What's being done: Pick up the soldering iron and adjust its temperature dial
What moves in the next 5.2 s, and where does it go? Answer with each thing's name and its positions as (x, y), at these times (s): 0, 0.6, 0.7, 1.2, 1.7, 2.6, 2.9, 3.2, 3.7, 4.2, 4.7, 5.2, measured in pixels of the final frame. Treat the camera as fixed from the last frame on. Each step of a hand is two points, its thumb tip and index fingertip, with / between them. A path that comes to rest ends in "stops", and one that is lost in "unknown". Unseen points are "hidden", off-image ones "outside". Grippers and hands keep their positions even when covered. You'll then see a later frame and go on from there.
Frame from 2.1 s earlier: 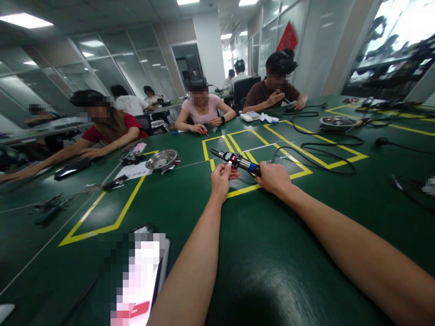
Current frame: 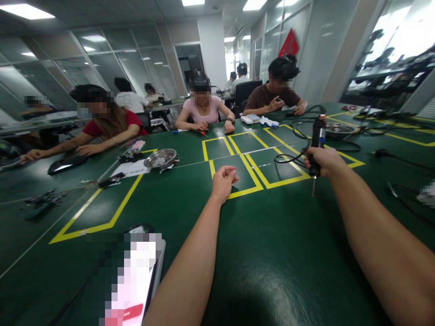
black and blue corded soldering iron: hidden (248, 169) (250, 170) (254, 169) stops
left hand: (237, 170)/(235, 169) (221, 161)/(229, 166) (230, 163)/(231, 168) (237, 170)/(236, 168) stops

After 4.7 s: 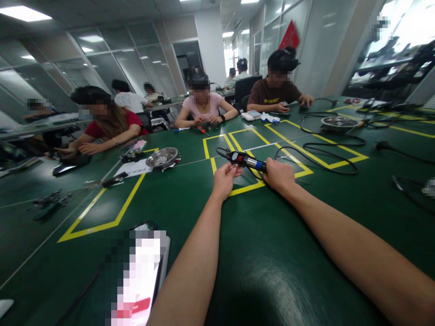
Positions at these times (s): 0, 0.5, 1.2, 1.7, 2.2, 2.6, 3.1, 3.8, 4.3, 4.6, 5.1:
black and blue corded soldering iron: (256, 164) (256, 165) (256, 165) (256, 164) (256, 164) (256, 165) (253, 164) (250, 169) (297, 152) (330, 156) (337, 157)
left hand: (239, 167)/(239, 163) (238, 166)/(239, 163) (238, 166)/(238, 163) (238, 165)/(238, 164) (238, 165)/(238, 164) (238, 164)/(237, 164) (235, 162)/(236, 159) (231, 161)/(235, 163) (241, 167)/(242, 167) (243, 168)/(244, 172) (245, 174)/(243, 170)
right hand: (265, 170)/(269, 167) (264, 170)/(269, 167) (263, 171)/(268, 167) (263, 171)/(268, 167) (263, 171)/(268, 167) (262, 171)/(267, 167) (260, 172)/(265, 168) (257, 180)/(260, 176) (289, 144)/(295, 150) (334, 145)/(339, 150) (340, 146)/(345, 152)

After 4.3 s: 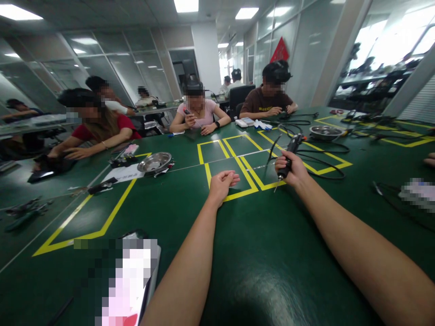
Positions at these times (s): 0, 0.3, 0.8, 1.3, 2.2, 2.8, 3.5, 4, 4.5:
black and blue corded soldering iron: (288, 158) (318, 163) (324, 163) (296, 167) (248, 173) (251, 170) stops
right hand: (280, 151)/(285, 157) (322, 153)/(326, 158) (327, 154)/(331, 159) unknown

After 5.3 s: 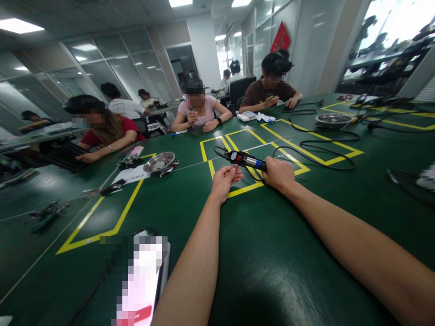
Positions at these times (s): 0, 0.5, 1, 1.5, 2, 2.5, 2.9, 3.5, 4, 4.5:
black and blue corded soldering iron: (256, 163) (255, 164) (254, 164) (252, 164) (249, 172) (250, 170) (252, 164) (318, 156) (317, 156) (264, 143)
left hand: (237, 168)/(237, 169) (236, 167)/(236, 169) (236, 166)/(235, 170) (232, 164)/(233, 169) (229, 162)/(231, 168) (229, 162)/(229, 168) (231, 163)/(231, 166) (240, 171)/(237, 169) (240, 171)/(237, 170) (233, 167)/(235, 168)
right hand: (264, 168)/(268, 165) (263, 169)/(267, 166) (262, 170)/(266, 166) (260, 170)/(264, 166) (254, 185)/(259, 184) (254, 181)/(257, 176) (251, 176)/(257, 175) (317, 143)/(322, 150) (313, 145)/(319, 150) (258, 157)/(265, 157)

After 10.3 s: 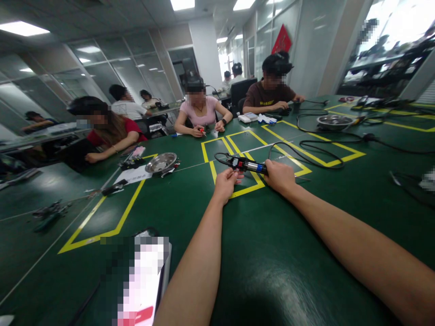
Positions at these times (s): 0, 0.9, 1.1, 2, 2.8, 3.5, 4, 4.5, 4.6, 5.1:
black and blue corded soldering iron: (257, 167) (256, 168) (254, 166) (252, 169) (324, 158) (298, 148) (252, 165) (254, 168) stops
left hand: (241, 173)/(241, 170) (239, 170)/(238, 170) (237, 167)/(236, 167) (232, 164)/(230, 165) (238, 170)/(236, 168) (236, 168)/(235, 168) (234, 164)/(234, 167) (239, 169)/(236, 171) stops
right hand: (265, 172)/(268, 168) (264, 173)/(266, 170) (262, 174)/(265, 170) (257, 177)/(261, 172) (323, 147)/(326, 150) (285, 148)/(287, 149) (262, 171)/(262, 166) (266, 170)/(265, 169) stops

